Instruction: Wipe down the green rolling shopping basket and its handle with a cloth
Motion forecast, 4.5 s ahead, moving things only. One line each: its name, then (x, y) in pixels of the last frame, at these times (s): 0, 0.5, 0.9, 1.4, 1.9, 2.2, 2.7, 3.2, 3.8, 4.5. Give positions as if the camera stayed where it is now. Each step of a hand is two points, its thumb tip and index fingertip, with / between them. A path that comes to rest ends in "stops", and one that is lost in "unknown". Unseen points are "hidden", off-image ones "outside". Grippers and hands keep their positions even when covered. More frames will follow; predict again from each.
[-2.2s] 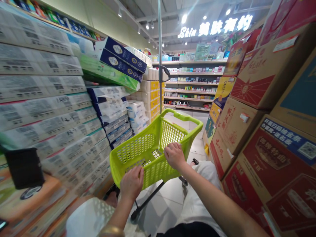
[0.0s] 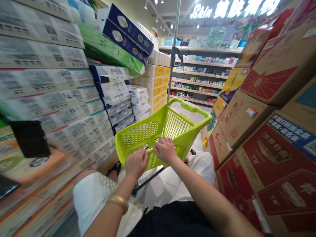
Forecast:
green rolling shopping basket: (159, 133) (160, 134) (161, 134) (161, 135) (163, 137) (163, 137) (161, 138) (160, 139) (153, 137) (152, 141)
left hand: (147, 152)/(146, 156) (147, 153)/(147, 155) (147, 154)/(146, 156) (147, 153)/(147, 157) (147, 153)/(147, 156) (147, 153)/(146, 156) (145, 153)/(144, 156) (141, 153)/(141, 156) (158, 151)/(158, 140) (160, 157)/(162, 145)
right hand: (156, 145)/(158, 147) (157, 145)/(158, 148) (152, 149)/(152, 151) (151, 149)/(152, 152) (152, 149)/(152, 151) (165, 141)/(165, 145) (168, 139)/(169, 143) (172, 137)/(173, 140) (165, 140)/(166, 142) (171, 141)/(170, 142)

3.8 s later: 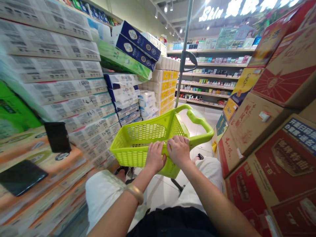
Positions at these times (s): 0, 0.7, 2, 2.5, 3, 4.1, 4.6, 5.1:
small white cloth: hidden hidden (191, 141) (193, 140) (190, 142) (191, 142) (182, 148) (187, 144)
left hand: (161, 154)/(162, 143) (164, 160)/(166, 148) (163, 160)/(165, 150) (162, 161)/(165, 150) (162, 161)/(165, 151) stops
right hand: (168, 143)/(169, 145) (174, 144)/(173, 145) (187, 139)/(184, 139) (189, 139)/(187, 137) (186, 140)/(184, 140) (187, 139)/(185, 140) (179, 143)/(177, 143) (185, 140)/(183, 142)

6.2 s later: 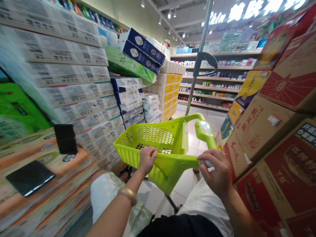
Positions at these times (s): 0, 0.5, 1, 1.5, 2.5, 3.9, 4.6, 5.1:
green rolling shopping basket: (165, 147) (166, 147) (174, 143) (180, 135) (177, 137) (173, 137) (170, 137) (169, 137)
small white cloth: (209, 165) (215, 165) (203, 170) (180, 164) hidden (171, 136) (186, 139) (189, 142)
left hand: (157, 151)/(155, 156) (161, 152)/(159, 157) (162, 143)/(164, 140) (176, 143)/(182, 139) (176, 157)/(169, 151) (166, 154)/(160, 149) (165, 154)/(159, 150) (162, 155)/(157, 150)
right hand: (202, 159)/(199, 161) (206, 159)/(203, 160) (197, 163)/(193, 163) (175, 159)/(171, 158) (188, 132)/(186, 135) (172, 134)/(170, 136) (182, 138)/(179, 136) (185, 141)/(182, 138)

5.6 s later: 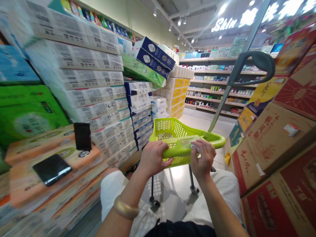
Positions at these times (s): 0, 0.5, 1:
small white cloth: (197, 148) (194, 144) (188, 141)
right hand: (192, 148)/(189, 144) (190, 143)/(186, 141) (184, 140)/(181, 139)

